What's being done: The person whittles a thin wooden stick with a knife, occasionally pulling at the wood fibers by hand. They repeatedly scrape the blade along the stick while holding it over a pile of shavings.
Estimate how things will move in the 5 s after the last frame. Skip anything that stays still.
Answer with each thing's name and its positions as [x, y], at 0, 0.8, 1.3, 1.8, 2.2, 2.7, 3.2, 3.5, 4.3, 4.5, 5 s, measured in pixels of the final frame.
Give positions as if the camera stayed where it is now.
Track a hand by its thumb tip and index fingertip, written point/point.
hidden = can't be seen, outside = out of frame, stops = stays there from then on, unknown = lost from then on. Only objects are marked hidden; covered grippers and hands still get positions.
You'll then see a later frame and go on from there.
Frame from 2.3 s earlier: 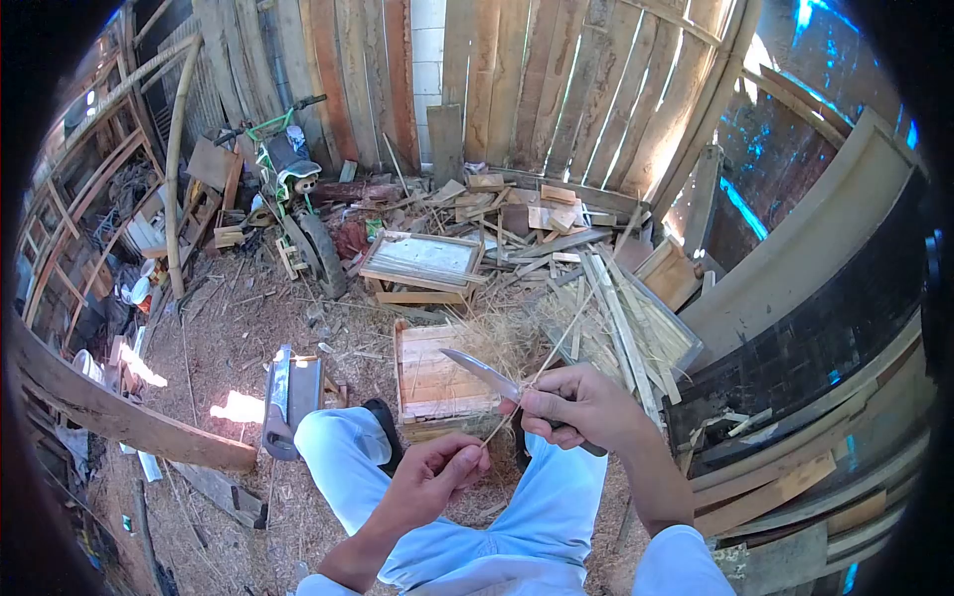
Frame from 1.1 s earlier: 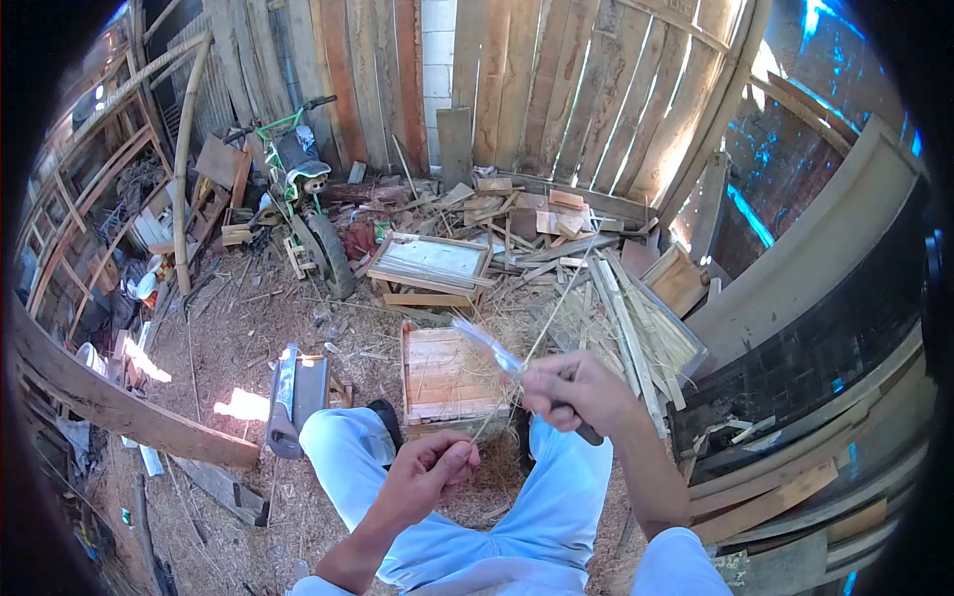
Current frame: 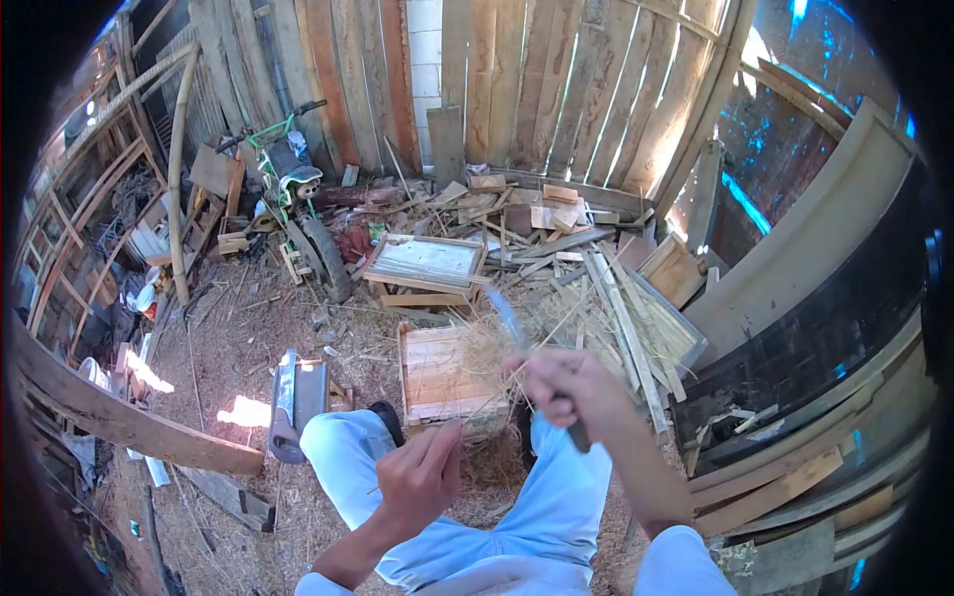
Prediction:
knife with dark handle: [529, 358] [538, 355] [631, 293] [551, 316] [523, 323] [537, 320] [489, 376] [521, 356] [542, 351] [517, 380] [552, 355]
thin wooden stick: [510, 380] [492, 409] [506, 371] [545, 316] [503, 352] [460, 352] [493, 379] [500, 389] [509, 388] [505, 396] [507, 399]
left hand: [455, 438]/[458, 424] [457, 441]/[459, 431] [415, 434]/[414, 432] [441, 402]/[444, 399] [472, 377]/[476, 373] [449, 374]/[453, 364] [453, 421]/[455, 419] [451, 429]/[458, 430] [458, 433]/[466, 441] [466, 434]/[470, 441] [456, 444]/[458, 439]
right hand: [538, 357]/[509, 360] [548, 354]/[521, 362] [635, 277]/[616, 281] [564, 318]/[535, 316] [520, 332]/[507, 337] [538, 326]/[520, 308] [509, 367]/[485, 367] [536, 360]/[511, 360] [546, 353]/[526, 360] [530, 377]/[509, 382] [558, 353]/[532, 361]

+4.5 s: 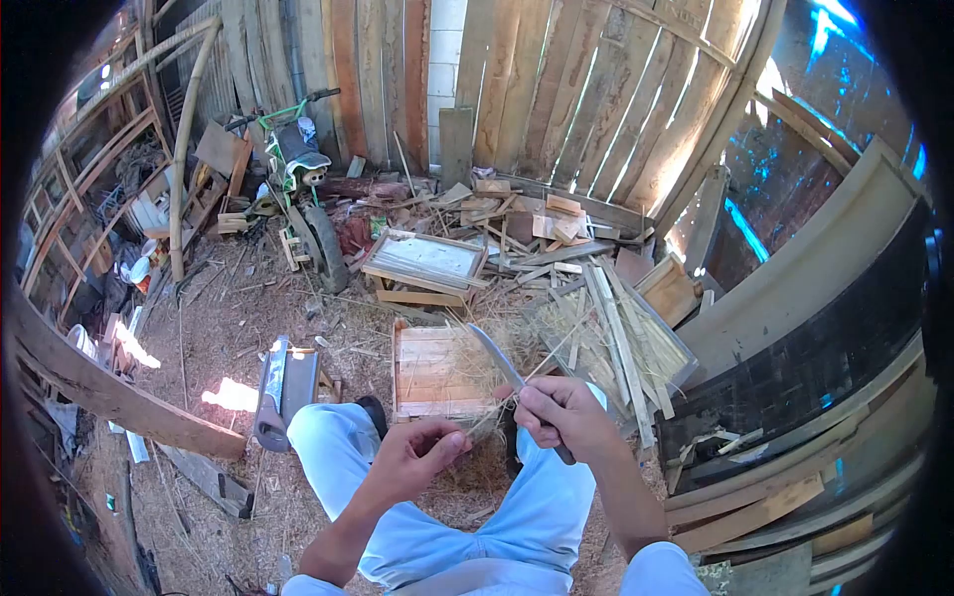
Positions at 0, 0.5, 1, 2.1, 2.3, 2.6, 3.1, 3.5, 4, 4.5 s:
knife with dark handle: [520, 384] [557, 363] [520, 381] [589, 329] [501, 363] [501, 390] [561, 353] [616, 298] [593, 311] [474, 433]
thin wooden stick: [507, 399] [509, 403] [499, 394] [400, 343] [383, 270] [347, 278] [376, 321] [416, 328] [466, 270] [543, 353]
left hand: [466, 435]/[468, 442] [455, 444]/[456, 440] [452, 433]/[451, 428] [394, 366]/[402, 366] [394, 307]/[400, 306] [369, 294]/[369, 293] [244, 287]/[248, 279] [243, 326]/[238, 320] [412, 391]/[417, 393] [452, 454]/[454, 453]
right hand: [534, 383]/[511, 386] [563, 361]/[536, 367] [536, 376]/[509, 379] [592, 321]/[570, 312] [499, 369]/[488, 365] [484, 400]/[485, 392] [558, 360]/[559, 356] [600, 305]/[597, 312] [592, 307]/[579, 287] [482, 432]/[470, 443]

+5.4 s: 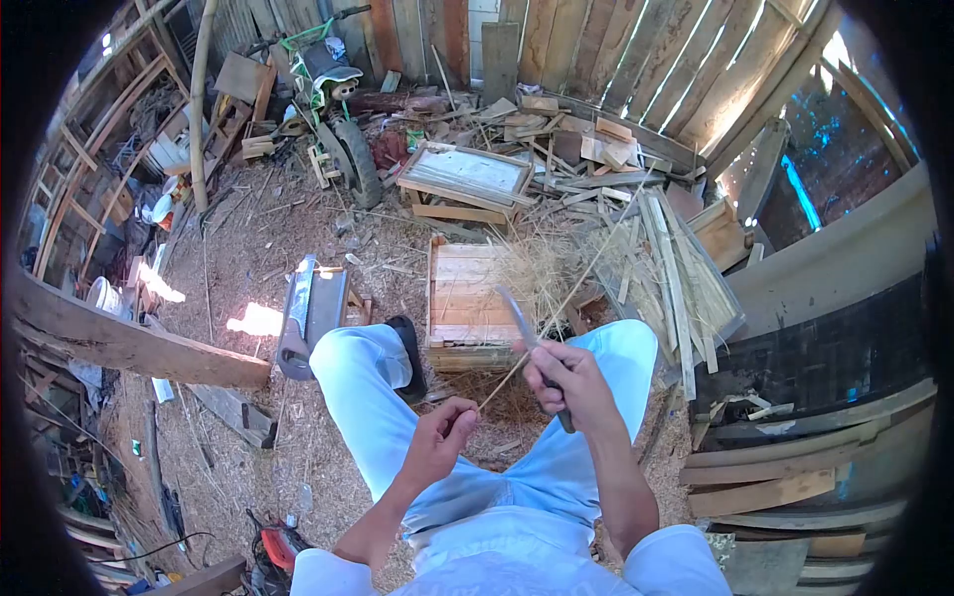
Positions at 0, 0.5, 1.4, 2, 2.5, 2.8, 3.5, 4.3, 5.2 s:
knife with dark handle: [535, 349] [496, 379] [503, 384] [525, 352] [597, 305] [527, 342] [522, 349] [583, 308] [627, 291]
thin wooden stick: [566, 301] [571, 291] [578, 305] [575, 308] [564, 329] [547, 323] [542, 330] [551, 340] [541, 357]
left hand: [473, 413]/[479, 413] [476, 401]/[484, 405] [477, 402]/[486, 401] [466, 396]/[471, 392] [444, 398]/[449, 392] [452, 391]/[454, 390] [493, 378]/[495, 371] [492, 394]/[489, 396] [471, 408]/[469, 401]
right hand: [540, 350]/[517, 347] [505, 372]/[489, 383] [512, 378]/[493, 388] [528, 351]/[506, 356] [600, 302]/[577, 305] [535, 341]/[510, 341] [534, 343]/[512, 342] [595, 306]/[571, 310] [641, 287]/[613, 289]

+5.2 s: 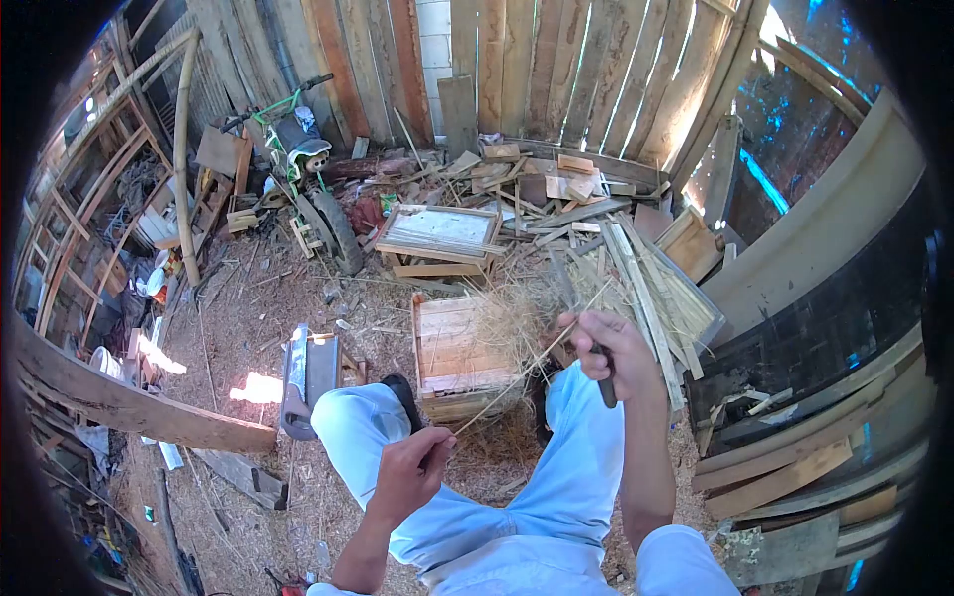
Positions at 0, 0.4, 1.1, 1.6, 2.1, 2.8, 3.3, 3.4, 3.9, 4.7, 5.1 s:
knife with dark handle: [577, 319] [578, 325] [528, 346] [502, 374] [592, 301] [489, 391] [512, 370] [553, 329] [510, 378] [574, 323] [509, 379]
thin wooden stick: [507, 389] [502, 378] [487, 375] [485, 394] [477, 404] [474, 398] [474, 406] [472, 406] [481, 407] [465, 399] [466, 398]
left hand: [453, 442]/[450, 436] [437, 435]/[436, 430] [446, 415]/[442, 408] [469, 415]/[468, 407] [455, 431]/[452, 431] [461, 420]/[458, 417] [465, 424]/[460, 420] [458, 426]/[453, 424] [470, 424]/[468, 421] [450, 424]/[446, 421] [456, 414]/[452, 408]
right hand: [588, 312]/[565, 319] [589, 318]/[563, 315] [536, 344]/[513, 334] [511, 372]/[496, 383] [593, 299]/[569, 299] [500, 382]/[488, 404] [511, 383]/[490, 386] [556, 327]/[531, 328] [521, 373]/[497, 375] [580, 306]/[557, 300] [512, 373]/[507, 363]

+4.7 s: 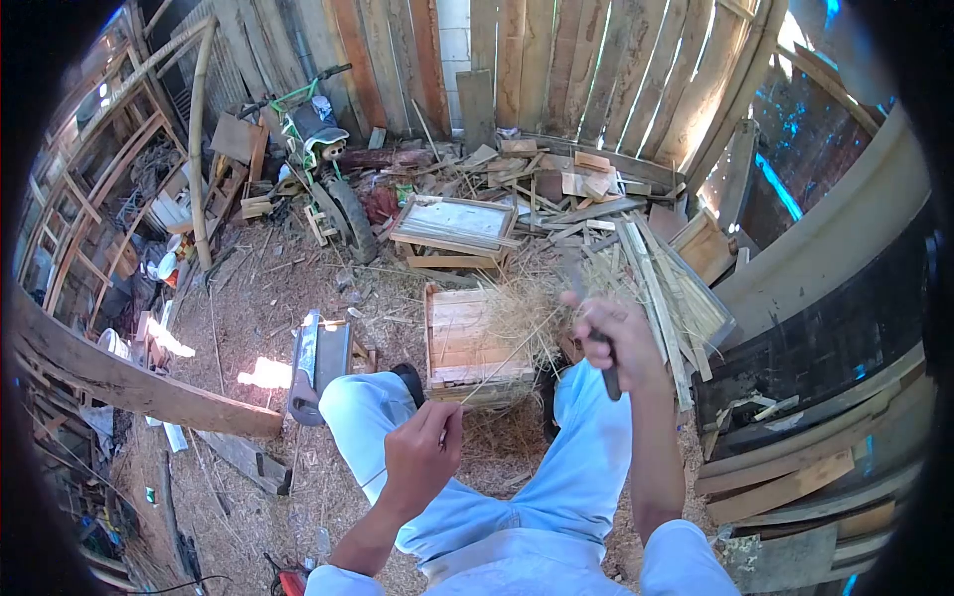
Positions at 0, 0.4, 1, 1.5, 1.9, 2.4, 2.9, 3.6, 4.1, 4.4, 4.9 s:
knife with dark handle: [589, 316] [522, 369] [531, 355] [610, 294] [503, 373] [553, 336] [571, 311] [588, 306] [522, 356] [507, 396] [539, 380]
thin wooden stick: [477, 387] [478, 386] [487, 399] [472, 393] [485, 381] [494, 399] [471, 382] [486, 401] [426, 322] [390, 301] [372, 325]
left hand: [461, 412]/[457, 409] [467, 402]/[464, 396] [476, 412]/[474, 409] [451, 415]/[449, 414] [470, 399]/[465, 396] [478, 415]/[474, 415] [443, 410]/[440, 412] [460, 419]/[461, 420] [427, 343]/[432, 342] [398, 305]/[399, 304] [276, 272]/[280, 272]
right hand: [595, 299]/[573, 292] [525, 363]/[520, 353] [540, 350]/[517, 357] [612, 284]/[591, 288] [510, 369]/[494, 364] [564, 332]/[543, 337] [575, 307]/[558, 304] [597, 299]/[576, 302] [507, 360]/[505, 350] [494, 405]/[489, 397] [528, 392]/[529, 393]

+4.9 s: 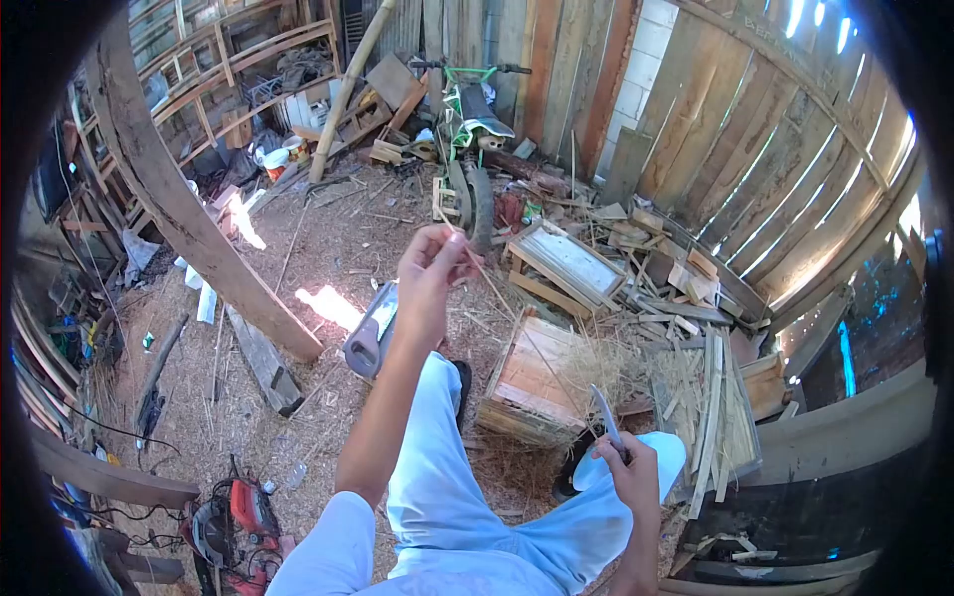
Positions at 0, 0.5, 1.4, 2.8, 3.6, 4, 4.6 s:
knife with dark handle: [616, 437] [674, 398] [642, 374] [630, 412] [634, 421] [629, 427] [624, 429]
thin wooden stick: [517, 325] [511, 311] [658, 365] [700, 362] [696, 387] [697, 398] [703, 397]
left hand: [459, 232]/[461, 235] [384, 231]/[387, 231] [528, 337]/[526, 339] [598, 423]/[600, 420] [595, 434]/[599, 438] stops
right hand: [603, 442]/[602, 444] [665, 395]/[665, 391] [651, 376]/[642, 356] [635, 415]/[615, 406] [640, 426]/[618, 420] [634, 433]/[610, 426] [635, 434]/[619, 445]

